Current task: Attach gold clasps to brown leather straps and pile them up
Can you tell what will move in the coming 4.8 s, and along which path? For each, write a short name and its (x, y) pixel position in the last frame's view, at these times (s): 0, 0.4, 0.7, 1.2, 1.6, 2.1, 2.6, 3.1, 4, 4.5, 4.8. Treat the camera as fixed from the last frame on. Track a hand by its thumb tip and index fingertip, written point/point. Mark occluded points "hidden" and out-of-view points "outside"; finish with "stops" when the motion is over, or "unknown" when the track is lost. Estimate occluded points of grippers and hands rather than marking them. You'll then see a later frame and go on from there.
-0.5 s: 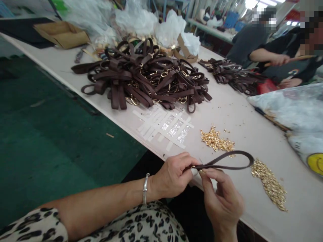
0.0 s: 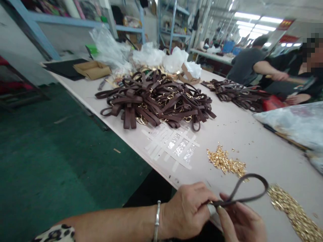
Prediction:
brown leather strap with gold clasp: hidden hidden hidden (202, 133) (199, 144) (203, 144) (187, 122) (192, 129) (203, 158) (204, 167) (203, 170)
brown leather strap with gold clasp: hidden hidden hidden (180, 127) (178, 134) (180, 127) stops
brown leather strap with gold clasp: hidden hidden hidden (187, 142) (188, 155) (184, 143) stops
brown leather strap with gold clasp: hidden hidden hidden (191, 140) (193, 155) (190, 145) stops
left hand: (210, 210)/(221, 210) (180, 139)/(185, 133) (169, 119)/(172, 117) (182, 141)/(184, 140) (173, 148)/(180, 144) (187, 142)/(184, 146) (182, 136)/(180, 141) (179, 126)/(179, 134) (202, 183)/(208, 164) (196, 193)/(208, 168) (196, 199)/(209, 167)

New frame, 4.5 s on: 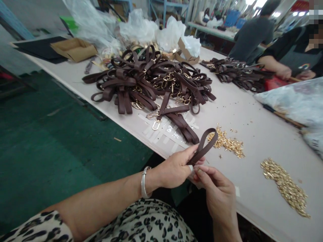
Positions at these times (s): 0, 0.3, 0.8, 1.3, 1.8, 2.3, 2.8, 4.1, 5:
brown leather strap with gold clasp: (203, 147) (202, 150) (215, 153) (213, 158) (232, 165) (214, 161) (218, 158) (228, 161) (232, 168)
left hand: (195, 170)/(207, 148) (195, 175)/(208, 147) (190, 175)/(206, 150) (199, 177)/(206, 150) (214, 176)/(213, 175) (204, 173)/(202, 162) (210, 182)/(211, 165) (202, 175)/(209, 174) (211, 186)/(217, 181)
right hand: (198, 172)/(197, 168) (197, 171)/(195, 169) (196, 171)/(198, 171) (201, 176)/(205, 163) (238, 176)/(233, 170) (268, 176)/(259, 171) (251, 175)/(250, 171) (210, 182)/(213, 178) (217, 182)/(229, 182)

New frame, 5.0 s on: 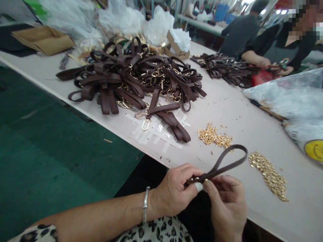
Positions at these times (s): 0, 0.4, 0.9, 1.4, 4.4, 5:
brown leather strap with gold clasp: (222, 165) (232, 174) (232, 166) (230, 166) hidden hidden
left hand: (202, 185)/(207, 179) (202, 188)/(212, 187) (199, 186)/(212, 182) (204, 188)/(213, 182) (149, 112)/(152, 110) (144, 116)/(147, 115)
right hand: (208, 180)/(219, 179) (212, 188)/(226, 184) (213, 186)/(216, 183) (211, 191)/(220, 191) (230, 194)/(229, 182) (217, 162)/(208, 157)

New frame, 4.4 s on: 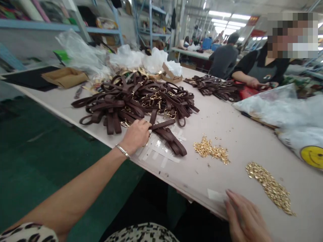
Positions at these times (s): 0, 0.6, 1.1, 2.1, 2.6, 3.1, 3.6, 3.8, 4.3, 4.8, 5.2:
brown leather strap with gold clasp: (163, 124) (155, 124) (176, 141) (184, 158) (188, 149) (200, 159) (207, 164) (211, 168) (208, 170) (206, 171) (205, 168)
left hand: (148, 130)/(151, 127) (144, 134)/(146, 133) (169, 159)/(172, 148) (165, 163)/(173, 153) (176, 167)/(181, 160) (181, 178)/(191, 169) (183, 186)/(194, 176) (190, 184)/(199, 177) (192, 180)/(192, 173) (196, 185)/(196, 178) (193, 185)/(198, 178)
right hand: (228, 206)/(226, 193) (213, 174)/(205, 170) (207, 170)/(206, 167) (201, 173)/(201, 166) (202, 177)/(201, 172) (188, 179)/(188, 175) (192, 179)/(194, 182) (195, 180)/(200, 181) (253, 177)/(253, 174) (246, 173)/(248, 171) (197, 187)/(199, 183)

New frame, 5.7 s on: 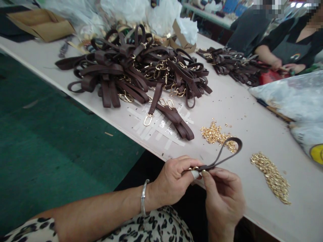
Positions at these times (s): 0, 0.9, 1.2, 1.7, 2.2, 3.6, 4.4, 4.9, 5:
brown leather strap with gold clasp: (221, 157) (237, 180) (241, 209) hidden hidden hidden hidden hidden hidden
brown leather strap with gold clasp: (156, 98) (156, 98) (156, 98) (156, 98) (158, 98) (216, 142) (222, 151) (210, 152) (208, 153)
left hand: (198, 173)/(206, 169) (212, 189)/(211, 186) (203, 197)/(213, 198) (184, 157)/(191, 149) (151, 113)/(150, 111) (198, 168)/(212, 156) (191, 170)/(204, 166) (201, 166)/(195, 163) (200, 166)/(195, 163)
right hand: (205, 174)/(214, 175) (210, 189)/(218, 179) (199, 199)/(201, 184) unknown

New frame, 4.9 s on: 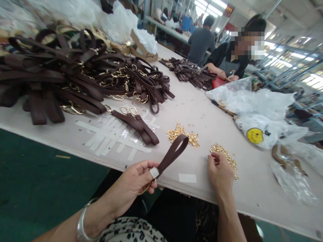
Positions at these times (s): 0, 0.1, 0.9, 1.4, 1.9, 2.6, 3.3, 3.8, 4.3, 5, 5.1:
brown leather strap with gold clasp: (172, 155) (171, 156) (174, 151) (179, 155) (185, 157) (191, 161) hidden hidden hidden hidden hidden
brown leather strap with gold clasp: (138, 125) (138, 125) (138, 125) (138, 125) (138, 125) (138, 125) (140, 126) (138, 113) (148, 128) (173, 144) (174, 145)
left hand: (162, 171)/(161, 168) (162, 170)/(161, 168) (162, 173)/(162, 168) (152, 177)/(161, 174) (156, 180)/(165, 176) (158, 183)/(169, 178) (113, 119)/(123, 115) (115, 117)/(124, 113) (136, 138)/(142, 138) (159, 169)/(167, 161) (158, 170)/(167, 162)
right hand: (210, 156)/(210, 153) (213, 154)/(213, 150) (197, 158)/(200, 156) (166, 178)/(164, 180) (168, 178)/(175, 177) (172, 179)/(179, 177) unknown

